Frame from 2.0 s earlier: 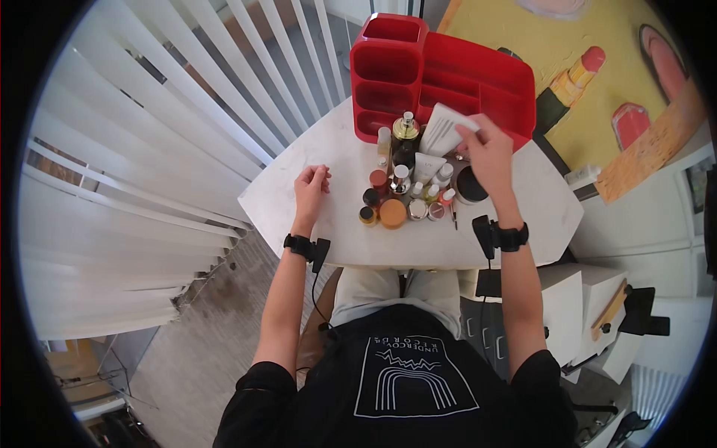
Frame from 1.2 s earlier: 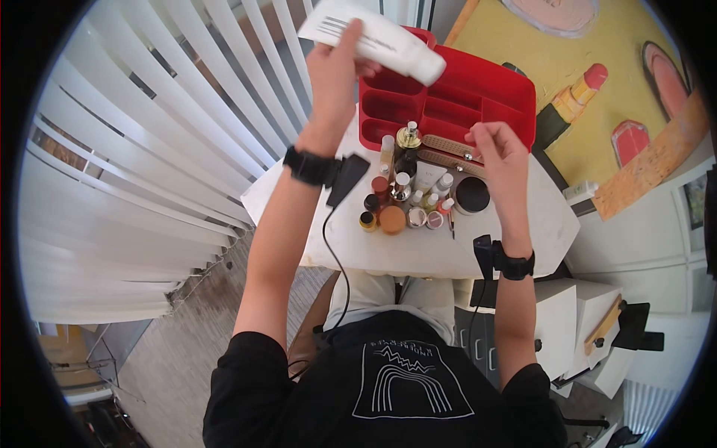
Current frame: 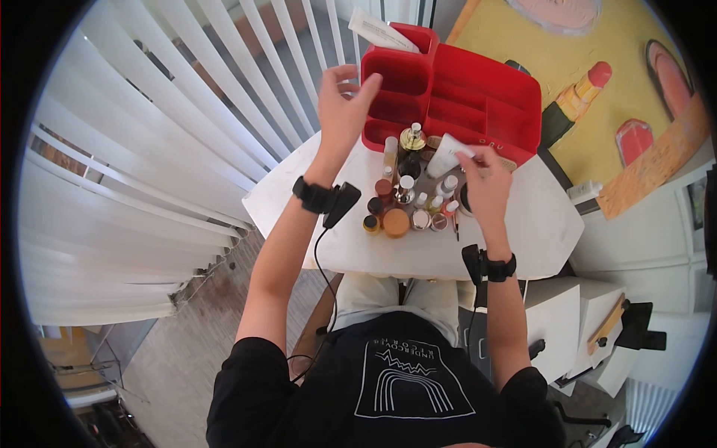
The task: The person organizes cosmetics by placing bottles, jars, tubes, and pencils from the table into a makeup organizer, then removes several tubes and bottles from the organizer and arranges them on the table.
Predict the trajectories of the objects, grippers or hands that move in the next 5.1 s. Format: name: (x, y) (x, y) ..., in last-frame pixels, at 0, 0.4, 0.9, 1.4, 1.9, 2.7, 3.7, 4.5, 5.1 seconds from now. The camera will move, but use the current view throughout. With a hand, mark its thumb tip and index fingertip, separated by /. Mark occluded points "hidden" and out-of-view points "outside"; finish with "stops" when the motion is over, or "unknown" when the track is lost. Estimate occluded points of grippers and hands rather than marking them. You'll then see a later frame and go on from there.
small white tube: (448, 155) (443, 147) (378, 63) (383, 87) stops
small white bottle: (447, 186) (447, 186) (447, 186) (448, 185) (451, 156) (403, 86) stops
tall dark bottle with gold top: (412, 142) (412, 142) (412, 142) (412, 142) (412, 142) (412, 142) (408, 142) (471, 43) (454, 50)
left hand: (381, 79)/(353, 67) (447, 147)/(440, 130) (374, 57)/(368, 51) (372, 92)/(378, 85) (342, 152)/(341, 156) (347, 157)/(344, 159) stops
right hand: (460, 157)/(465, 153) (471, 143)/(472, 138) (446, 186)/(455, 171) (445, 191)/(450, 176) (458, 152)/(470, 140) (407, 83)/(410, 77) (410, 135)/(416, 128) (496, 8)/(498, 4) (455, 37)/(462, 15)

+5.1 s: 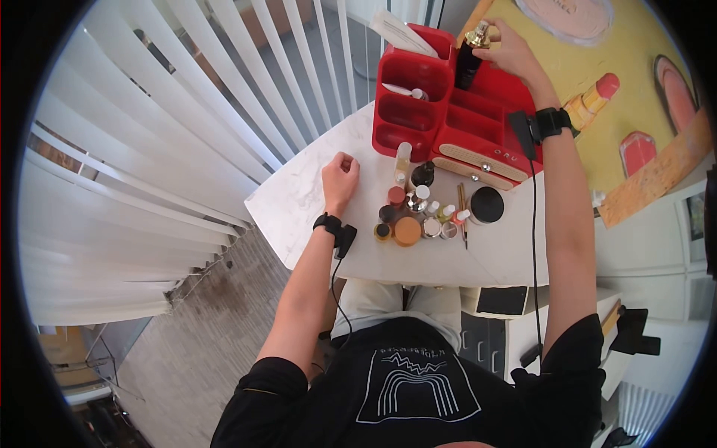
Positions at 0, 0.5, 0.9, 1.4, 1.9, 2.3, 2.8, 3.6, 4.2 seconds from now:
dark spray bottle with white label: (422, 176) (422, 176) (422, 176) (422, 174) (460, 139) (503, 73) (489, 72) stops
shiny silver pump bottle: (418, 200) (418, 200) (418, 200) (418, 200) (418, 200) (418, 200) (418, 200) (419, 199) (500, 119)
right hand: (475, 43)/(482, 21) (469, 52)/(486, 32) (446, 129)/(454, 127) (426, 171)/(429, 158) (489, 120)/(486, 110) (517, 45)/(518, 41) (493, 62)/(504, 49) (412, 203)/(425, 187) (528, 97)/(526, 88)

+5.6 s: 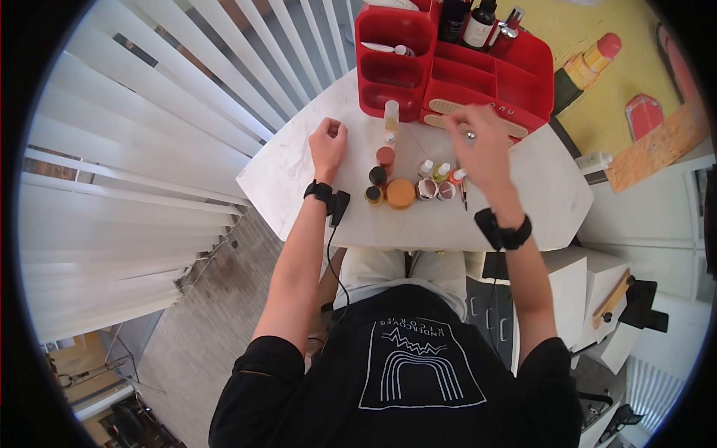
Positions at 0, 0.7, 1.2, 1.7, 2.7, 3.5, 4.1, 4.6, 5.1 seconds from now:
amber jar with orange lid: (400, 194) (400, 194) (402, 187) (541, 50) (531, 59) stops
clear rectangular bottle with white cap: (391, 116) (391, 116) (391, 116) (391, 116) (391, 116) (401, 110) (460, 39) (458, 43) (454, 41)
left hand: (342, 125)/(339, 126) (341, 127)/(339, 127) (341, 127)/(340, 127) (339, 127)/(338, 127) (367, 116)/(385, 85) (405, 101)/(396, 91) (474, 23)/(467, 3) (464, 29)/(458, 14) (394, 138)/(377, 133)
right hand: (449, 121)/(457, 118) (397, 207)/(401, 183) (407, 194)/(415, 173) (538, 39)/(556, 49) (544, 142)/(537, 151) (537, 150)/(534, 162) (536, 151)/(534, 162) unknown

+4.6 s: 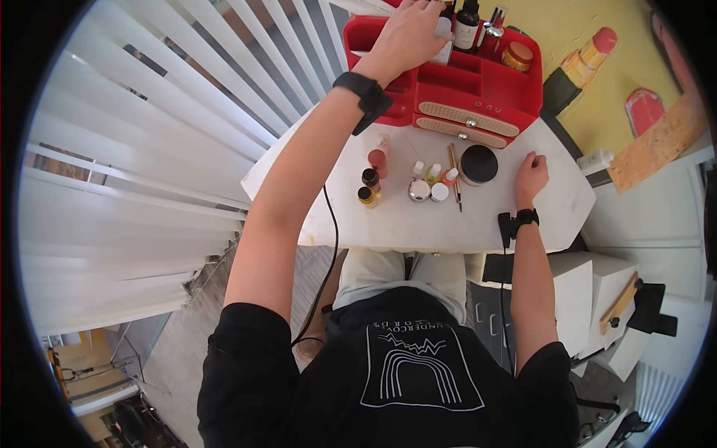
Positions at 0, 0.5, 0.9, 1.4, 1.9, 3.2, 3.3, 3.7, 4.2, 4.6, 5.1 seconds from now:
beige square foundation bottle: (382, 142) (386, 136) (390, 131) (451, 112) (463, 99) (466, 56) stops
coral pink bottle: (378, 161) (378, 161) (378, 161) (378, 161) (378, 161) (381, 158) (383, 147) (413, 125) (438, 57) (430, 62) (428, 61)
brown bottle with black cap: (371, 178) (371, 178) (371, 178) (371, 178) (371, 178) (371, 178) (371, 178) (371, 178) (371, 178) (372, 176) (392, 119)
left hand: (445, 31)/(438, 18) (385, 142)/(370, 138) (384, 120)/(374, 127) (446, 85)/(424, 103) (459, 105)/(458, 88) (382, 145)/(382, 143) (381, 132)/(380, 134) (411, 112)/(408, 101) (376, 185)/(375, 169) (373, 175)/(374, 168) (372, 92)/(381, 97)

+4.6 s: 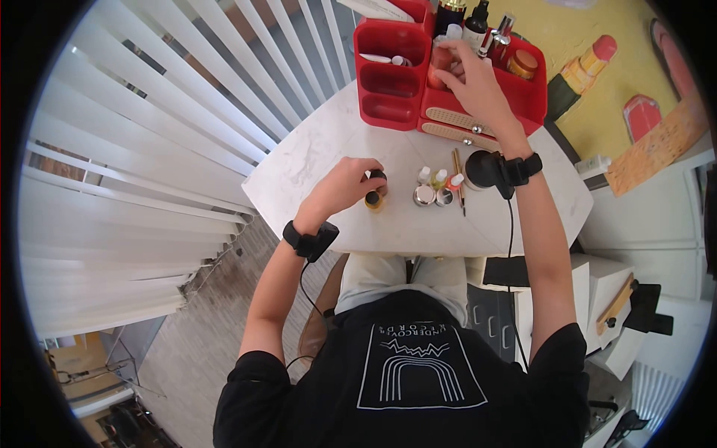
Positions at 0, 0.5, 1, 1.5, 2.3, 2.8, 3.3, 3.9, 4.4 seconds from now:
brown bottle with black cap: (379, 180) (404, 125) (432, 124) (480, 73) (460, 75) stops
yellow bottle with black cap: (374, 202) (374, 202) (374, 202) (374, 202) (409, 153) (499, 77) (482, 81) stops
tiny clear bottle with white cap: (425, 176) (425, 176) (425, 176) (425, 176) (425, 176) (425, 176) (425, 176) (423, 165) (366, 83)
left hand: (380, 180)/(380, 172) (386, 96)/(393, 102) (428, 130)/(428, 103) (395, 198)/(392, 157) (418, 177)/(420, 152) (427, 202)/(420, 168) (423, 201)/(420, 168) (425, 171)/(426, 158) (361, 85)/(357, 81)
right hand: (438, 71)/(443, 48) (415, 144)/(418, 131) (434, 134)/(438, 116) (479, 67)/(488, 61) (420, 135)/(430, 121) (492, 78)/(503, 59) (484, 86)/(490, 65) (446, 189)/(444, 172) (447, 189)/(445, 169)

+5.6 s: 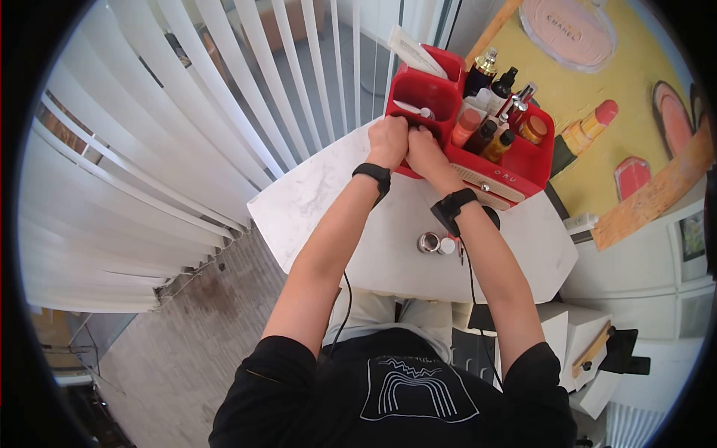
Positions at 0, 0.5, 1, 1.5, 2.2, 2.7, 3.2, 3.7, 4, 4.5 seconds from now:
tiny red-orange bottle with white cap: (456, 234) (456, 234) (454, 233) hidden hidden (426, 145) stops
small jar with shiny silver lid: (428, 242) (428, 242) (428, 242) (428, 242) (428, 242) (428, 242) (415, 222) (392, 156) stops
small white jar with mirrored lid: (447, 245) (447, 245) (447, 245) (447, 245) (447, 245) (447, 246) (446, 246) (446, 246) (444, 244) (415, 163)
left hand: (402, 130)/(397, 132) (417, 135)/(405, 134) (411, 136)/(405, 133) (410, 135)/(400, 136) (408, 135)/(400, 135) (418, 190)/(410, 179) (423, 231)/(415, 212) (403, 162)/(390, 145) (400, 159)/(380, 146) (384, 157)/(379, 164)
right hand: (409, 141)/(409, 133) (441, 181)/(443, 172) (457, 228)/(459, 222) (427, 143)/(426, 136) (410, 150)/(417, 147) (431, 261)/(434, 236) (421, 242)/(425, 224) (444, 252)/(455, 245) (441, 251)/(450, 245) (412, 175)/(420, 163)

